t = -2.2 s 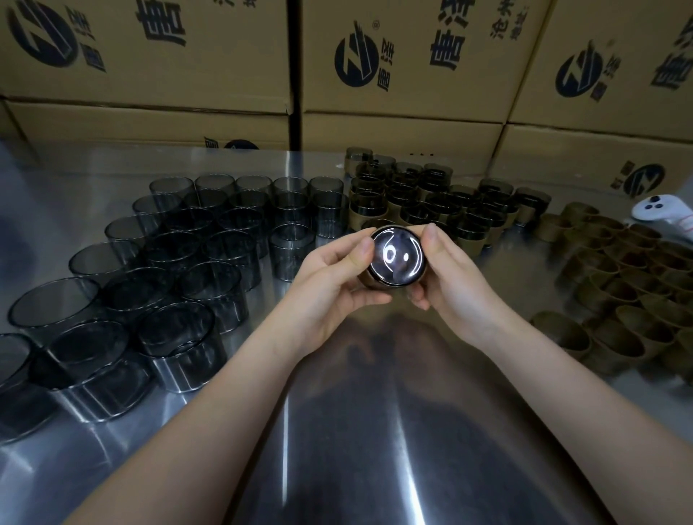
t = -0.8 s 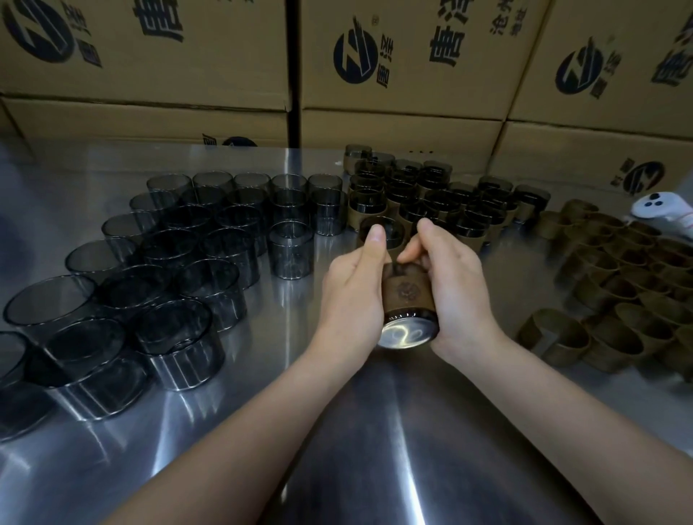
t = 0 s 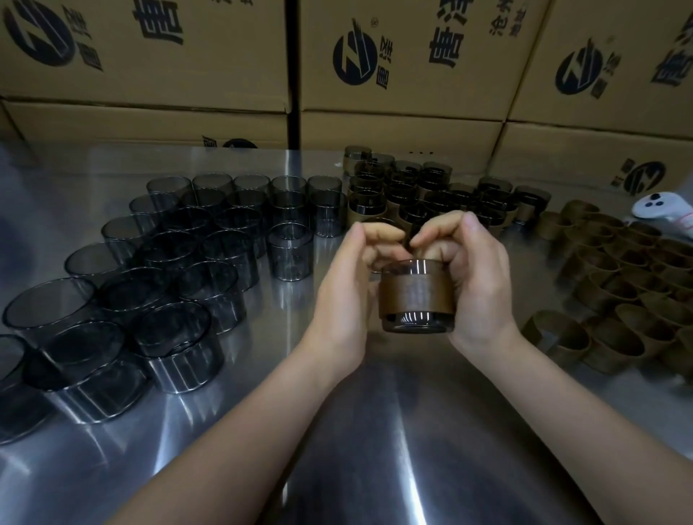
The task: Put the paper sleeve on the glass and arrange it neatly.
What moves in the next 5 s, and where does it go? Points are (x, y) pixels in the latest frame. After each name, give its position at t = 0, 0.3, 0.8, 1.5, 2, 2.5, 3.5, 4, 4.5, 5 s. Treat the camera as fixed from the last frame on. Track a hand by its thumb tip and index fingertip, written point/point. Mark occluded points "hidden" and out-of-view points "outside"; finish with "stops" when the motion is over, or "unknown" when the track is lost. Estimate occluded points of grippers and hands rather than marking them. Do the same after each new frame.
smoky glass with brown sleeve: (416, 296) (423, 291) (421, 288) (405, 277) (447, 275) (434, 270) (428, 252) (423, 250) stops
smoky glass cup: (289, 251) (289, 251) (289, 251) (289, 251) (289, 251) (288, 234) (331, 256) (336, 258) (368, 267) (370, 259)
brown paper sleeve: (557, 338) (557, 338) (557, 338) (557, 338) (557, 338) (557, 338) (557, 338) (557, 338) (544, 330) (493, 312)
left hand: (367, 221)/(406, 242) (401, 229)/(416, 255) (423, 302)/(431, 270) (426, 297)/(399, 244) (351, 256)/(356, 256) (329, 267)/(308, 238) (344, 266)/(335, 258) (348, 275)/(346, 238) (378, 283)/(371, 259) (374, 276)/(367, 232)
right hand: (456, 219)/(418, 242) (471, 219)/(427, 231) (492, 210)/(451, 212) (396, 257)/(401, 229) (424, 259)/(456, 226) (413, 262)/(441, 231) (412, 251)/(435, 224) (496, 245)/(478, 248) (523, 255)/(520, 257) (489, 249)/(471, 247)

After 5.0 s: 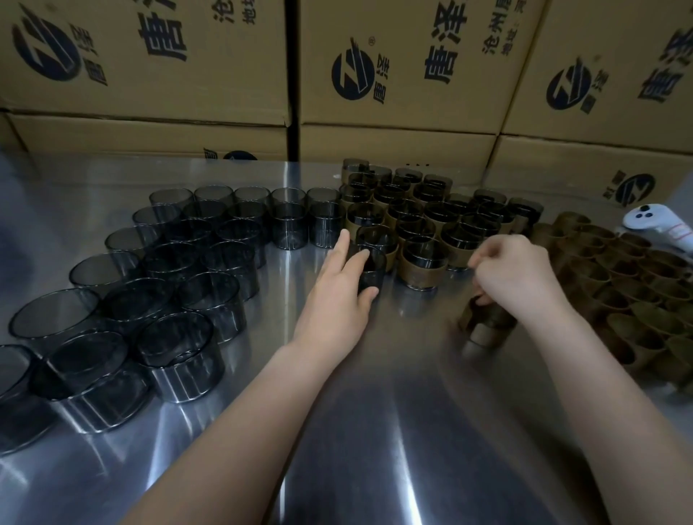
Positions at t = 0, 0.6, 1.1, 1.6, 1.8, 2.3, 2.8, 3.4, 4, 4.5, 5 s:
smoky glass cup: (368, 271) (362, 272) (348, 256) (342, 257) (352, 266) (374, 274) (382, 276) (387, 268) stops
brown paper sleeve: (487, 322) (463, 318) (453, 318) (436, 280) (425, 268) (414, 259) (401, 269) (389, 264) (391, 265) (388, 258) (386, 260)
left hand: (372, 286)/(365, 243) (366, 295)/(366, 275) (334, 241)/(338, 255) (319, 244)/(346, 249) (337, 248)/(354, 248) (373, 248)/(384, 251) (416, 285)/(390, 248) (386, 284)/(384, 249) (389, 286)/(394, 249) (384, 272)/(389, 242) (374, 256)/(388, 249)
right hand: (484, 260)/(467, 258) (461, 278)/(454, 280) (443, 306)/(452, 302) (437, 270)/(424, 270) (432, 254)/(414, 248) (423, 243)/(404, 233) (412, 246)/(389, 243) (388, 271)/(380, 235) (407, 260)/(397, 232) (406, 243)/(387, 245) (405, 243)/(380, 255)

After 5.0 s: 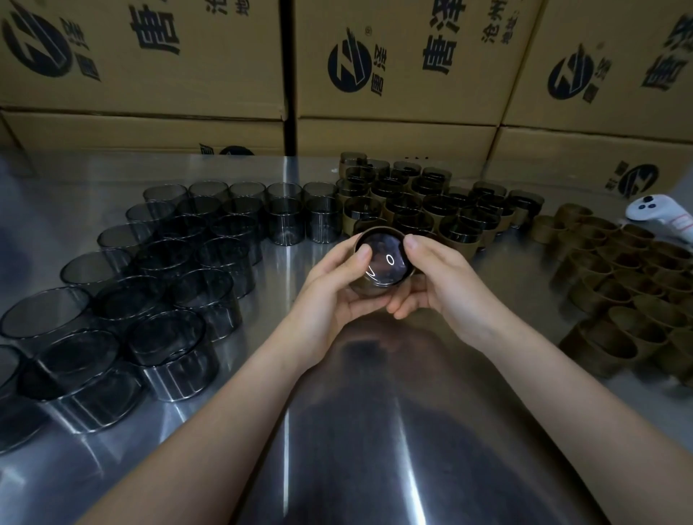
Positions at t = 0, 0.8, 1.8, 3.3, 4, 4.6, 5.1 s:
smoky glass cup: (382, 260) (382, 252) (376, 248) (397, 313) (392, 305) stops
brown paper sleeve: (382, 254) (382, 250) (376, 247) (397, 304) stops
left hand: (370, 250)/(384, 243) (356, 235)/(379, 248) (343, 227)/(375, 228) (371, 237)/(394, 287) (341, 231)/(383, 267) (362, 246)/(389, 300) (360, 242)/(394, 294)
right hand: (401, 237)/(376, 250) (409, 231)/(378, 235) (409, 232)/(382, 212) (417, 231)/(422, 291) (419, 233)/(416, 293) (410, 240)/(399, 300) (412, 237)/(401, 303)

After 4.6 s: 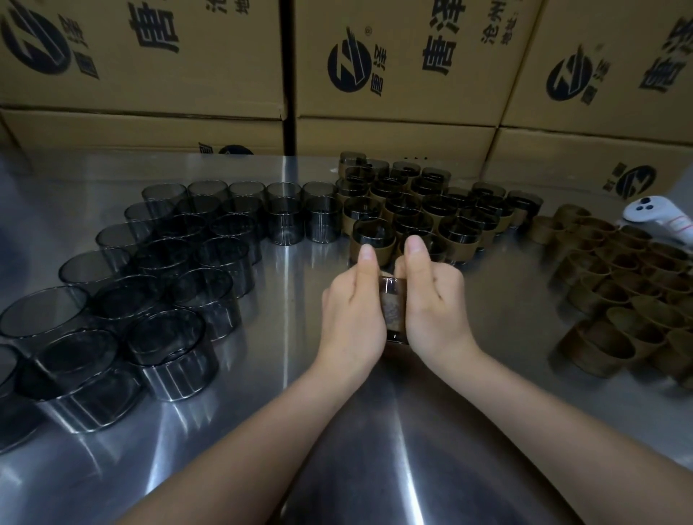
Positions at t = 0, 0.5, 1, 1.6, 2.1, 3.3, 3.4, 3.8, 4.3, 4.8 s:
smoky glass cup: (393, 308) (395, 308) (403, 291) (416, 284) (421, 268) (425, 255) (428, 254) (428, 243) (426, 245) (431, 254)
brown paper sleeve: (393, 311) (395, 309) (401, 294) (414, 290) (419, 274) (423, 263) (425, 262) (424, 253) (423, 254) (427, 262)
smoky glass cup: (321, 221) (321, 221) (321, 221) (321, 221) (321, 221) (321, 221) (321, 221) (327, 219) (326, 227) (325, 255)
smoky glass cup: (284, 222) (284, 222) (284, 222) (284, 222) (284, 222) hidden hidden hidden (285, 229) (280, 258)
smoky glass cup: (318, 194) (318, 194) (318, 194) (318, 194) (318, 194) (318, 194) (318, 194) (326, 189) (325, 197) (331, 222)
left hand: (362, 246)/(389, 300) (361, 242)/(394, 294) (319, 239)/(364, 255) (327, 246)/(359, 264) (336, 254)/(358, 268) (323, 208)/(313, 189) (323, 200)/(313, 184) (324, 196)/(318, 186) (321, 208)/(314, 199) (308, 233)/(323, 232)
right hand: (411, 241)/(399, 300) (412, 237)/(401, 303) (401, 269)/(412, 292) (406, 279)/(407, 293) (412, 265)/(409, 259) (432, 238)/(424, 237) (435, 237)/(426, 236) (431, 242)/(419, 236) (432, 242)/(419, 237) (443, 241)/(429, 237)

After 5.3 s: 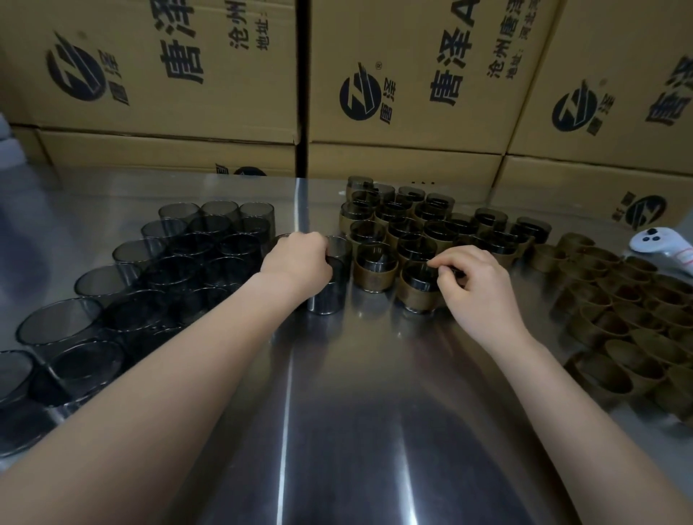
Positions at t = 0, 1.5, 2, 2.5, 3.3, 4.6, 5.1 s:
smoky glass cup: (327, 289) (369, 314) (370, 305) (366, 293) (369, 289) (377, 294) (378, 290)
brown paper sleeve: (545, 258) (545, 258) (544, 259) (514, 257) (410, 273) (382, 288) (382, 285)
left hand: (321, 262)/(320, 258) (391, 328)/(379, 288) (381, 320)/(396, 276) (355, 275)/(370, 260) (367, 273)/(375, 259) (376, 291)/(380, 267) (379, 300)/(376, 269)
right hand: (444, 268)/(429, 266) (534, 288)/(559, 294) (538, 295)/(527, 292) (522, 254)/(498, 239) (421, 254)/(407, 242) (376, 311)/(378, 245) (391, 296)/(388, 251)

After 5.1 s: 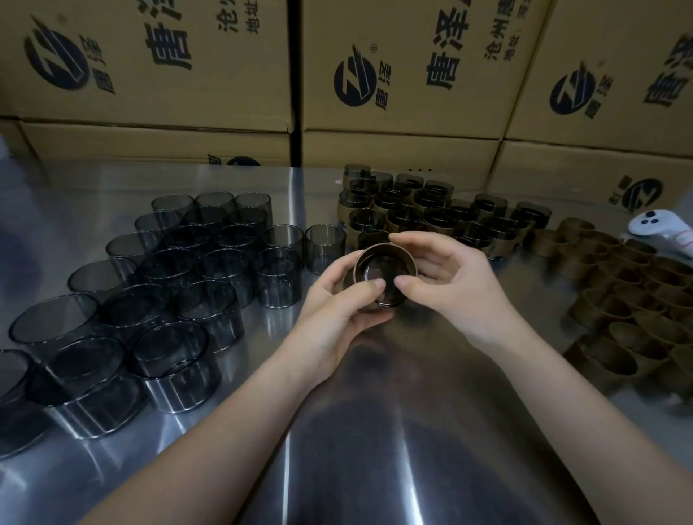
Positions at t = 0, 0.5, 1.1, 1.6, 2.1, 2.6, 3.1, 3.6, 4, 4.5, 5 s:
smoky glass cup: (383, 278) (383, 276) (384, 273) (385, 269) (387, 275) (409, 320) (397, 331) (400, 333) (401, 323) (403, 319) (392, 310)
brown paper sleeve: (386, 273) (386, 272) (384, 268) (385, 268) (387, 275) (407, 302) (395, 315) (398, 317) (401, 320) (403, 319) (392, 311)
left hand: (382, 288)/(379, 257) (391, 286)/(374, 254) (368, 256)/(386, 255) (359, 257)/(383, 252) (363, 257)/(385, 253) (394, 255)/(412, 291) (364, 256)/(408, 292) (367, 258)/(408, 293) (370, 260)/(400, 302) (371, 261)/(411, 282) (353, 254)/(394, 270)
right hand: (395, 284)/(392, 238) (398, 277)/(388, 241) (405, 261)/(383, 247) (408, 259)/(387, 240) (422, 235)/(393, 252) (417, 242)/(392, 266) (398, 252)/(384, 289) (400, 246)/(390, 296) (417, 241)/(382, 270) (434, 250)/(395, 261) (445, 239)/(407, 245)

